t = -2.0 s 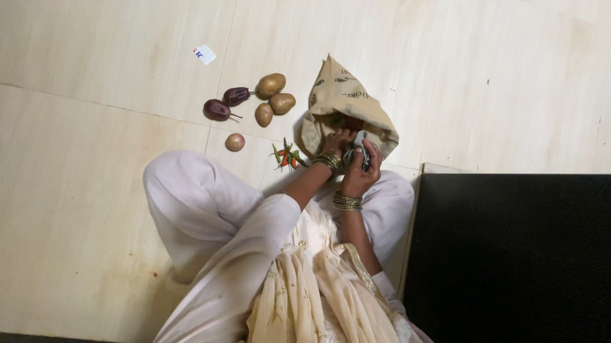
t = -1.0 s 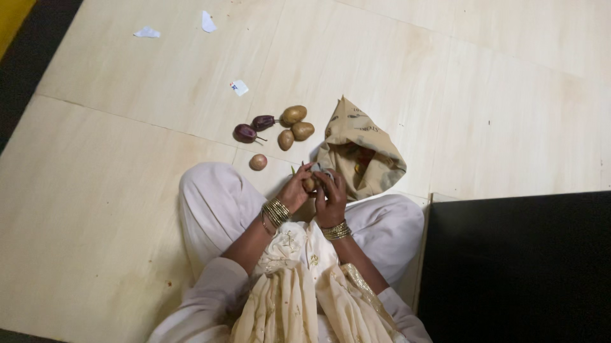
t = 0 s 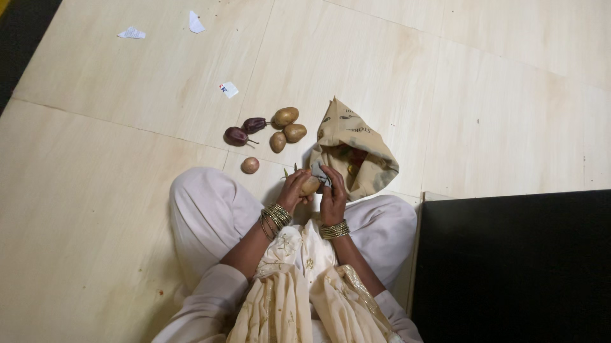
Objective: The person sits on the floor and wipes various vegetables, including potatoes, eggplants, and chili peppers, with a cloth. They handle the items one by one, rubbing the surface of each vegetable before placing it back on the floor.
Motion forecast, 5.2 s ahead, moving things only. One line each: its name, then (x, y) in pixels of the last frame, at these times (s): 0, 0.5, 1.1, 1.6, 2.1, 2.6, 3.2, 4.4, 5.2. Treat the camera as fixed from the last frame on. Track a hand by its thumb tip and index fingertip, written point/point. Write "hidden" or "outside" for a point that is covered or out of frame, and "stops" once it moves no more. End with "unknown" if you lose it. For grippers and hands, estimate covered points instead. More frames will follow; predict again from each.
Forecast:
left hand: (308, 173)/(312, 176) (310, 176)/(314, 178) (310, 173)/(316, 173) (310, 173)/(316, 174) (304, 167)/(313, 171) (306, 173)/(313, 171) (306, 170)/(311, 166) (304, 166)/(310, 155) (310, 166)/(318, 168)

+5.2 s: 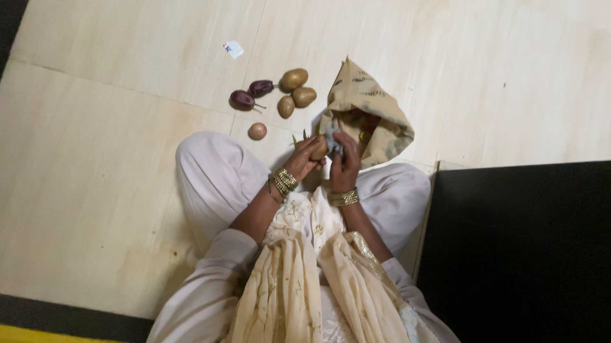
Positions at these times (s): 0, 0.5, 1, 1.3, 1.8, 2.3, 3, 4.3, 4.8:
small grey cloth: (332, 141) (332, 138) (333, 139) (332, 145) (326, 146) (325, 146) (319, 143) (323, 140) (317, 141)
left hand: (319, 139)/(327, 140) (322, 136)/(329, 134) (320, 134)/(326, 134) (320, 134)/(326, 136) (316, 136)/(323, 141) (314, 138)/(321, 145) (307, 135)/(320, 139) (313, 133)/(321, 131) (310, 130)/(322, 133)
right hand: (339, 155)/(336, 136) (339, 152)/(335, 130) (338, 146)/(337, 129) (326, 148)/(331, 135) (331, 155)/(323, 141) (331, 158)/(326, 140) (324, 166)/(316, 146) (330, 160)/(323, 140) (323, 167)/(312, 147)

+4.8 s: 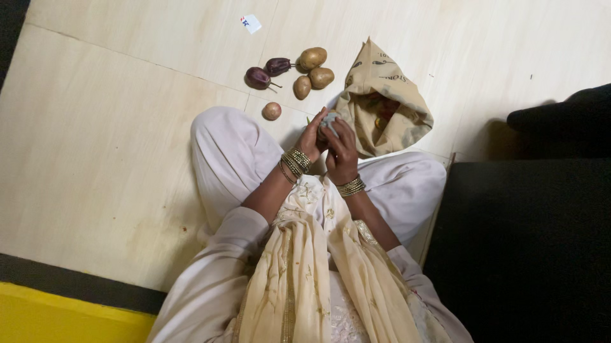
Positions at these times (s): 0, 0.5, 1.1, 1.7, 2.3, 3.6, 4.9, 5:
small grey cloth: (329, 122) (324, 122) (325, 125) (352, 122) (360, 124) (341, 121) (345, 119) (335, 119)
brown potato: (323, 129) (324, 116) (319, 116) (337, 128) (343, 132) (331, 131) (332, 128) (326, 130)
left hand: (322, 110)/(333, 114) (311, 105)/(328, 114) (306, 104)/(325, 109) (336, 119)/(336, 120) (342, 127)/(348, 121) (327, 122)/(333, 117) (321, 111)/(340, 122) (319, 109)/(335, 115)
right hand: (334, 150)/(325, 128) (328, 149)/(317, 130) (332, 146)/(324, 127) (355, 140)/(351, 118) (361, 133)/(362, 118) (345, 144)/(338, 123) (343, 133)/(345, 115) (335, 141)/(332, 121)

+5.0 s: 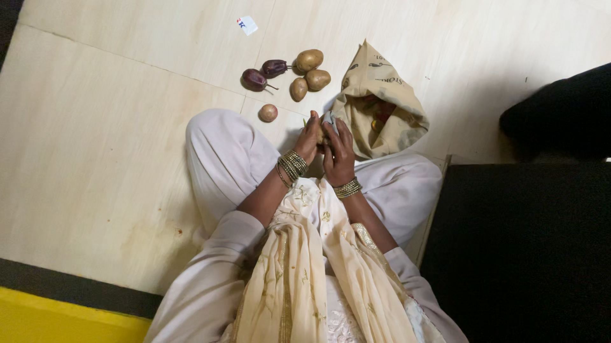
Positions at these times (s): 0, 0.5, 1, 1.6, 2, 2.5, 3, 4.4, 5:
small grey cloth: (329, 122) (332, 122) (336, 122) (331, 125) (336, 125) (338, 122) (323, 122) (340, 122) (399, 119)
brown potato: (321, 131) (321, 123) (320, 123) (321, 119) (325, 129) (326, 131) (323, 119) (342, 61) (350, 60)
tan printed bag: (379, 102) (379, 102) (379, 102) (379, 102) (379, 102) (379, 102) (379, 102) (379, 102) (389, 94)
left hand: (313, 111)/(330, 117) (314, 115)/(324, 113) (322, 119)/(317, 114) (321, 120)/(323, 114) (321, 123)/(324, 118) (319, 114)/(335, 121) (311, 111)/(328, 116) (341, 72)/(343, 52) (359, 60)/(352, 61)
right hand: (329, 144)/(327, 124) (330, 142)/(331, 121) (335, 142)/(335, 121) (333, 143)/(328, 124) (339, 141)/(335, 121) (339, 138)/(340, 119) (328, 149)/(320, 124) (346, 122)/(351, 110) (407, 121)/(419, 116)

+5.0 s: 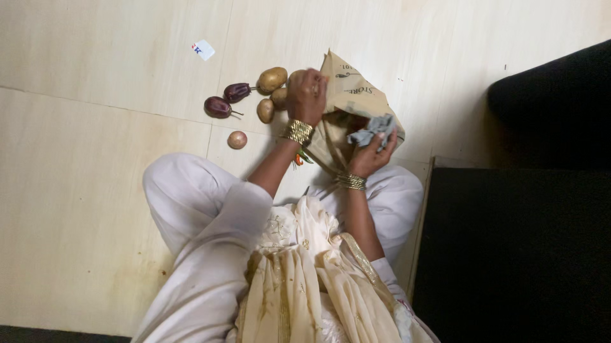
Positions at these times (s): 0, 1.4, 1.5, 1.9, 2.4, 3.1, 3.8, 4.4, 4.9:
small grey cloth: (371, 131) (382, 129) (380, 128) (369, 130) (350, 132) (336, 139) (327, 141) (325, 141) (333, 144)
left hand: (324, 79)/(318, 80) (352, 120)/(345, 112) (350, 128)/(344, 120) (311, 128)/(306, 119) (305, 119)/(307, 115) (328, 136)/(324, 127) (306, 124)/(310, 121) (311, 130)/(311, 128) (325, 140)/(321, 132)
right hand: (380, 133)/(391, 126) (381, 134)/(400, 122) (381, 134)/(396, 120) (370, 135)/(382, 118) (352, 141)/(352, 123) (339, 142)/(341, 126) (326, 146)/(329, 127) (327, 149)/(322, 133) (338, 152)/(337, 131)

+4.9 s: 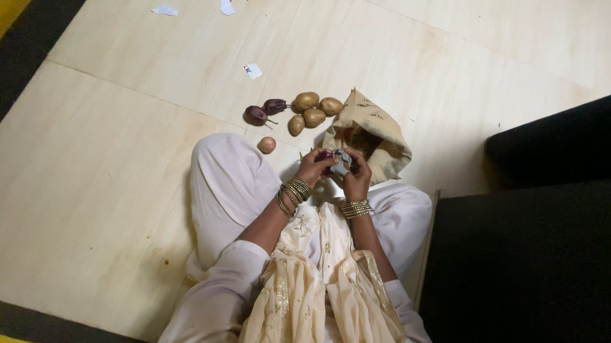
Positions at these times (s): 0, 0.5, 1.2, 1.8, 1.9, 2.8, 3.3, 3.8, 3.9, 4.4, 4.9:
small grey cloth: (341, 163) (335, 158) (319, 160) (316, 159) (314, 159) (320, 154) (330, 156) (325, 157) (325, 161) (329, 159) (345, 150)
small purple eggplant: (325, 159) (321, 161) (314, 166) (310, 165) (310, 162) (311, 158) (322, 155) (318, 156) (320, 153) (322, 149) (332, 154)
left hand: (334, 159)/(330, 152) (319, 148)/(319, 148) (315, 150)/(318, 147) (309, 148)/(314, 146) (308, 148)/(313, 147) (307, 143)/(316, 142) (318, 144)/(327, 141) (318, 142)/(324, 143) (324, 146)/(328, 145) (317, 141)/(320, 139) (331, 156)/(332, 144)
right hand: (345, 171)/(346, 150) (334, 163)/(337, 146) (329, 173)/(322, 151) (326, 178)/(315, 156) (324, 179)/(312, 158) (325, 172)/(317, 151) (334, 165)/(330, 144) (328, 169)/(325, 150) (330, 166)/(328, 148) (334, 165)/(334, 147) (346, 160)/(347, 140)

